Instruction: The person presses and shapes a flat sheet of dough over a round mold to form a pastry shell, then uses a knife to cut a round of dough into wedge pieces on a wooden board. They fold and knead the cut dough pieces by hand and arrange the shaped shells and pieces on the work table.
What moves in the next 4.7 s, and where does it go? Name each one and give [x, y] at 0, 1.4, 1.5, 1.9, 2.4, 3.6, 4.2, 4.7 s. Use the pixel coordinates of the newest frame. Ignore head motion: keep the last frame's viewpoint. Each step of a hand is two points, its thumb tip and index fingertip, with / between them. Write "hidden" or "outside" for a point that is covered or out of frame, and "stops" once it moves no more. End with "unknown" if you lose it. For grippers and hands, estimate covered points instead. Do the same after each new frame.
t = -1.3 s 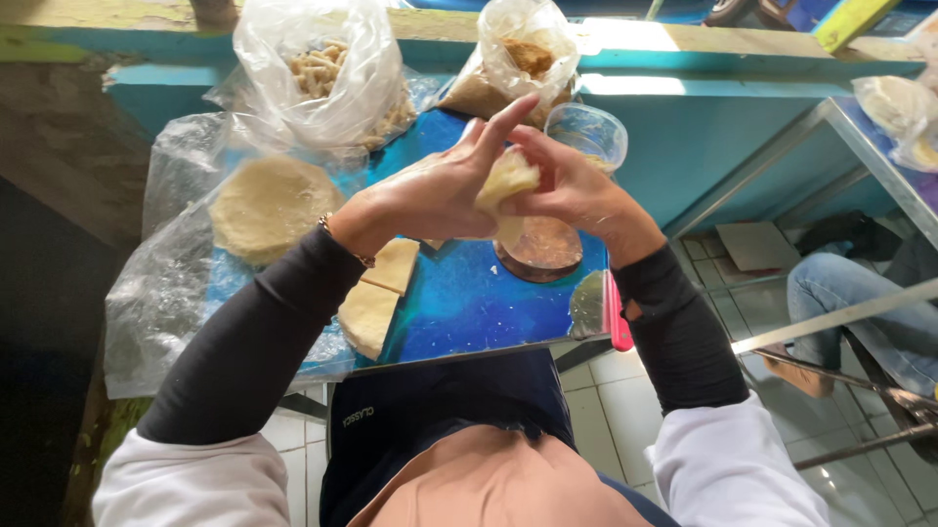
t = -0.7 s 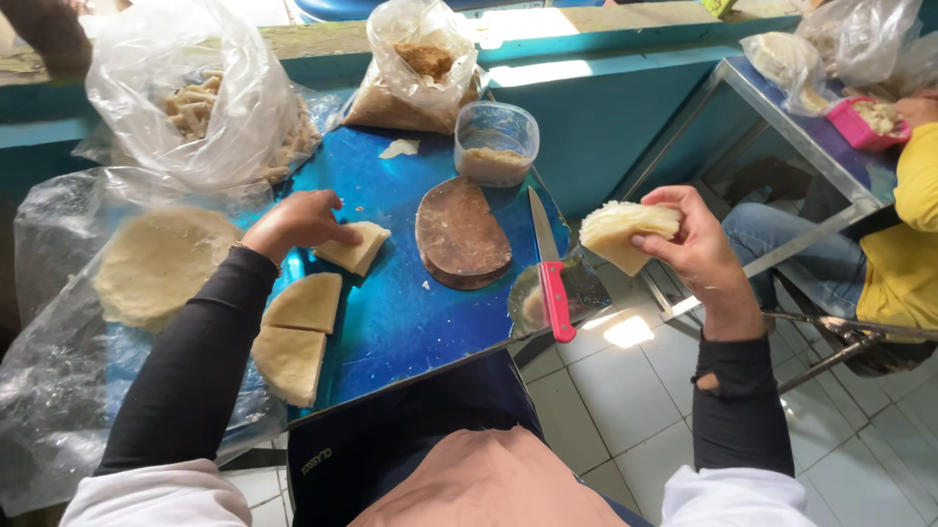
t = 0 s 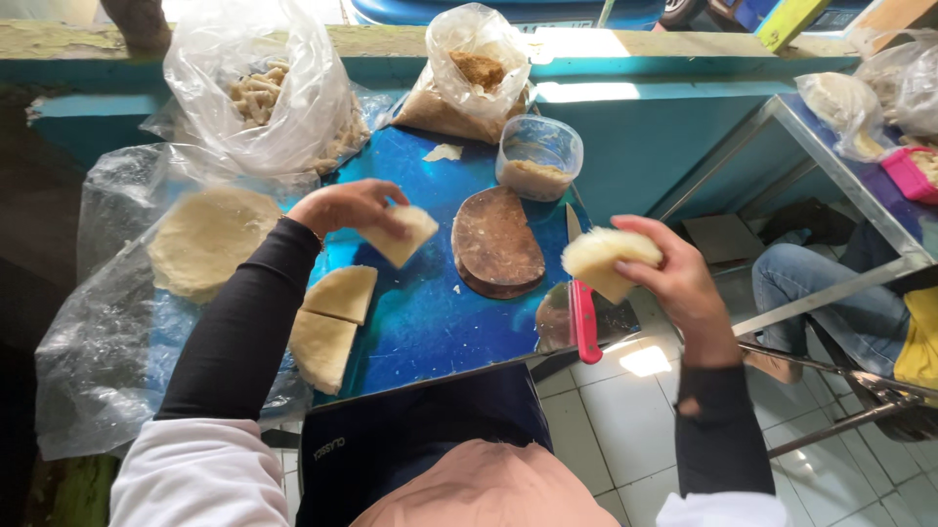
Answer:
wedge stack of dough sheets: [608, 261] [392, 169] [383, 168] [400, 150] [453, 322] [440, 323] stops
wedge stack of dough sheets: [402, 234] [361, 219] [366, 221] [351, 193] [415, 359] [323, 331] [259, 361] [402, 234]
left hand: [406, 231]/[404, 207] [361, 198]/[361, 207] [360, 203]/[358, 205] [348, 181]/[334, 163] [411, 347]/[409, 309] [301, 336]/[283, 290] [237, 364]/[217, 322] [395, 235]/[381, 194]
right hand: [615, 266]/[613, 222] [409, 148]/[396, 143] [397, 147]/[387, 147] [426, 131]/[403, 121] [454, 306]/[432, 303] [440, 158]/[446, 156] [402, 173]/[392, 164] [402, 237]/[384, 206]

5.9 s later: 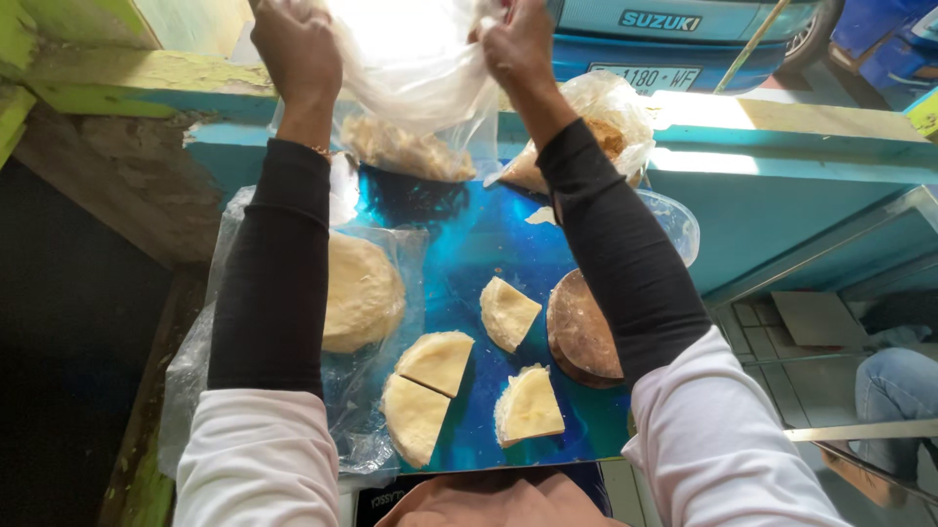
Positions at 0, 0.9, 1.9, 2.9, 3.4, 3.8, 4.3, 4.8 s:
wedge stack of dough sheets: [528, 407] [528, 407] [528, 407] [528, 407] [528, 407] [520, 389] [521, 384] [539, 399]
white plastic bag of pale filling strips: [410, 81] [389, 111] [395, 162] stops
right hand: [474, 24]/outside [591, 138]/[608, 117] [604, 246]/[598, 235] [634, 442]/[629, 424] [581, 425]/[582, 398] [507, 362]/[512, 347] [509, 360]/[523, 339] [538, 406]/[528, 322]

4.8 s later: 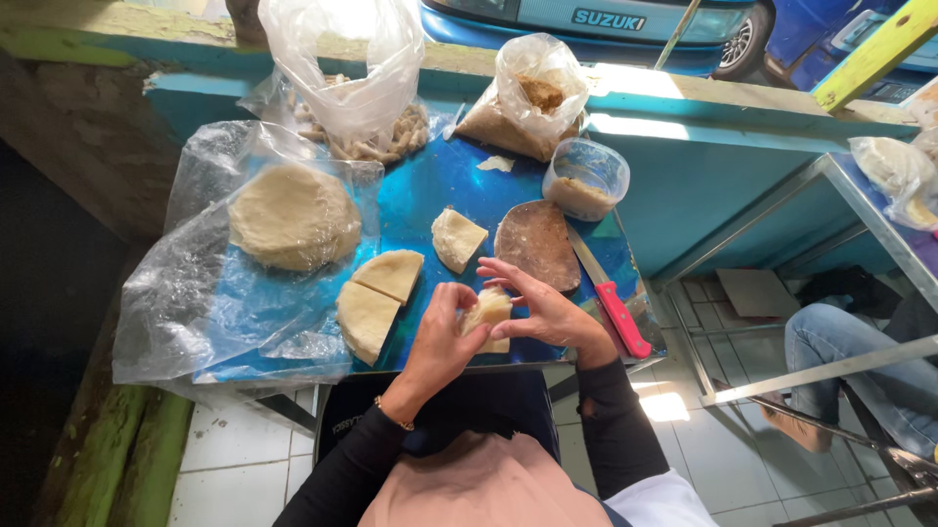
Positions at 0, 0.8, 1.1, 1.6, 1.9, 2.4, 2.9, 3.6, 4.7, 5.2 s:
wedge stack of dough sheets: [488, 315] [341, 468] [298, 464] [297, 459] [313, 463] [333, 468] [330, 466] [309, 464] [292, 362] [345, 297]
wedge stack of dough sheets: [390, 274] [390, 274] [390, 274] [392, 280] [398, 273] [411, 210] stops
wedge stack of dough sheets: [365, 319] [365, 319] [365, 319] [365, 319] [365, 319] [365, 319] [365, 322] [431, 306] stops
left hand: [487, 325]/[471, 300] [350, 477]/[360, 403] [288, 471]/[295, 393] [286, 465]/[294, 393] [301, 471]/[313, 403] [321, 475]/[338, 408] [319, 472]/[333, 406] [299, 471]/[312, 403] [290, 356]/[303, 299] [344, 295]/[363, 257]
right hand: [491, 337]/[481, 262] [364, 370]/[368, 316] [327, 331]/[340, 302] [391, 285]/[382, 262] [399, 278]/[391, 255] [409, 193]/[395, 194] [361, 325]/[362, 296] [418, 304]/[433, 267] [331, 361]/[330, 350] [340, 379]/[329, 366]

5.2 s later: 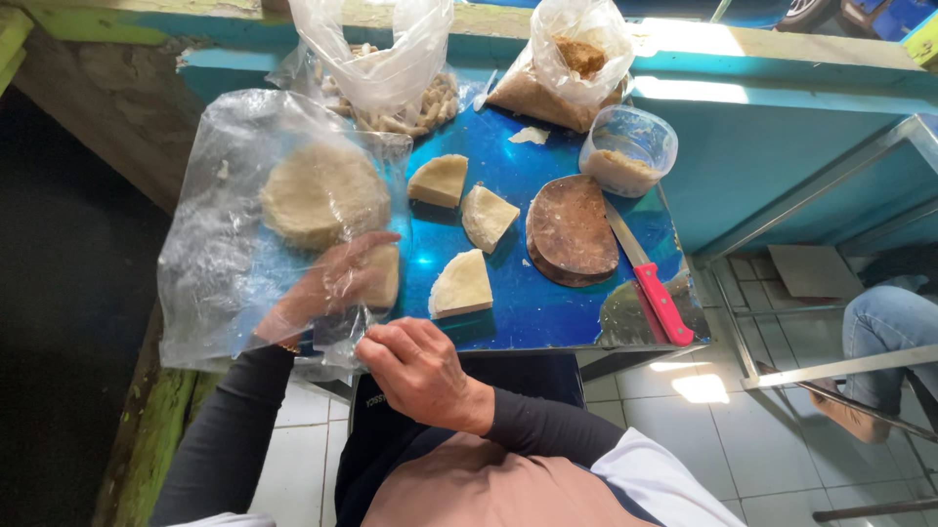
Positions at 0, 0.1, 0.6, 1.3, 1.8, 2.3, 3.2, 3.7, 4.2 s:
wedge stack of dough sheets: [375, 275] [377, 269] [386, 251] [377, 250] stops
wedge stack of dough sheets: [462, 285] [462, 285] [462, 285] [462, 285] [467, 290] [439, 406] [283, 362] [304, 274] [300, 265]
clear plastic sheet: [281, 234] [283, 233] [280, 231] [290, 237] [290, 237] [290, 237] [290, 231] [262, 218] [281, 232]
left hand: [374, 273]/[393, 235] [376, 275]/[393, 230] [384, 251]/[394, 207] [388, 418]/[402, 401] [455, 394]/[466, 391] [457, 429]/[417, 349] [281, 368]/[279, 339] [293, 271]/[305, 249] [290, 265]/[261, 244]
right hand: [370, 357]/[359, 345] [372, 362]/[359, 350] [371, 366]/[360, 356] [461, 282]/[471, 249] [462, 294]/[482, 262] [442, 430]/[440, 369] [361, 363]/[330, 332] [370, 351]/[348, 334] [411, 294]/[412, 262]

